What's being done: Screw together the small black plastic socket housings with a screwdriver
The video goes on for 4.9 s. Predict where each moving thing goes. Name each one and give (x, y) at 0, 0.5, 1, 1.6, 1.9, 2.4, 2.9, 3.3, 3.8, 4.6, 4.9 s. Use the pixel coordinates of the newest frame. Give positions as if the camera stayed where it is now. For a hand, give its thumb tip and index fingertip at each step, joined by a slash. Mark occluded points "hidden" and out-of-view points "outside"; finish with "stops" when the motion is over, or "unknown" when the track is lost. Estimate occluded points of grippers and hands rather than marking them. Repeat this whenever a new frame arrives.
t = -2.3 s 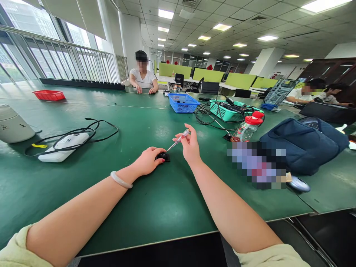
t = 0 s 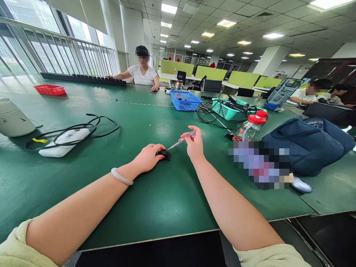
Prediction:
right hand: (186, 134)/(188, 128) (183, 133)/(186, 127) (186, 132)/(188, 121) (187, 131)/(188, 126) (185, 131)/(187, 126) (182, 132)/(186, 129) (178, 133)/(183, 130) (182, 134)/(184, 128) (182, 134)/(182, 134) (183, 133)/(187, 130) (183, 133)/(187, 130)

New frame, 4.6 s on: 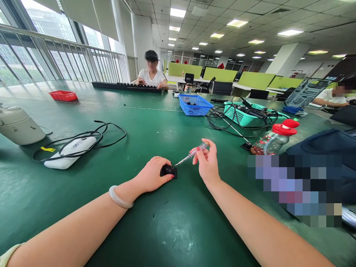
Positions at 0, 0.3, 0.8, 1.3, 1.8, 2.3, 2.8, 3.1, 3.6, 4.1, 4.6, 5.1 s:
clear-handled screwdriver: (191, 155) (191, 155) (191, 155) (187, 158) (187, 156) (190, 156) (187, 164) (180, 166) (188, 164) (187, 167) (182, 164) (187, 163)
black plastic socket housing: (169, 171) (169, 171) (169, 170) (169, 170) (169, 170) (169, 170) (170, 171) (169, 170) (170, 171) (170, 171) (168, 169) (173, 165)
left hand: (173, 176)/(172, 169) (173, 176)/(172, 168) (173, 176)/(171, 169) (173, 176)/(170, 168) (173, 176)/(170, 168) (174, 176)/(170, 168) (171, 177)/(174, 168) (172, 175)/(175, 167) (170, 178)/(178, 165) (168, 175)/(177, 162) (172, 176)/(173, 159) (166, 172)/(175, 158)
right hand: (197, 146)/(202, 142) (197, 148)/(201, 143) (194, 148)/(198, 143) (190, 149)/(194, 147) (192, 148)/(192, 151) (196, 150)/(196, 146) (185, 166)/(184, 155) (182, 166)/(175, 159) (192, 163)/(189, 153) (187, 168)/(187, 159) (184, 162)/(183, 155) (191, 161)/(189, 152)

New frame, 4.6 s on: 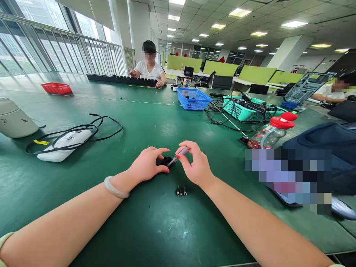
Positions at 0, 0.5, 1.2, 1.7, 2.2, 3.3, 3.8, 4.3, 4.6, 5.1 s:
clear-handled screwdriver: (178, 156) (182, 155) (185, 155) (178, 159) (183, 157) (181, 151) (192, 148) (186, 152) (201, 151) (198, 153)
black plastic socket housing: (165, 162) (170, 159) (170, 163) (170, 163) (170, 163) (169, 160) (169, 161) (170, 165) (181, 174) (180, 177)
black socket insert with metal pins: (181, 191) (181, 191) (181, 191) (181, 191) (181, 191) (181, 191) (181, 191) (181, 191) (181, 191) (187, 196)
left hand: (168, 169)/(170, 152) (162, 165)/(171, 151) (165, 169)/(174, 152) (169, 169)/(172, 156) (169, 169)/(172, 152) (167, 159)/(171, 151) (157, 153)/(160, 146) (173, 173)/(176, 159) (192, 187)/(185, 167) (198, 204)/(192, 182)
right hand: (180, 154)/(179, 147) (187, 154)/(185, 144) (189, 150)/(188, 143) (180, 160)/(173, 154) (186, 158)/(181, 150) (180, 150)/(182, 148) (192, 145)/(192, 141) (186, 150)/(186, 144) (205, 139)/(204, 139) (191, 142)/(199, 150)

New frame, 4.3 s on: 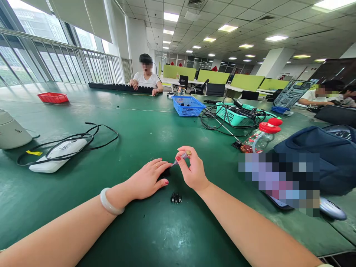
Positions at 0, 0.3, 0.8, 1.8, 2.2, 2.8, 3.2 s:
clear-handled screwdriver: (180, 159) (195, 158) (192, 159) (188, 151) stops
black plastic socket housing: (166, 172) (176, 181) (175, 184) hidden hidden (48, 189) (40, 184)
black socket insert with metal pins: (176, 198) (176, 198) (180, 205) hidden hidden hidden hidden
left hand: (169, 180)/(171, 166) (187, 194)/(180, 174) (193, 211)/(187, 188) (176, 186)/(178, 186) (146, 174)/(147, 177) (45, 187)/(56, 185) (37, 185)/(48, 180)
right hand: (180, 157)/(179, 152) (197, 146)/(197, 145) (184, 149)/(192, 157) (192, 144)/(185, 147) (191, 145)/(187, 149) stops

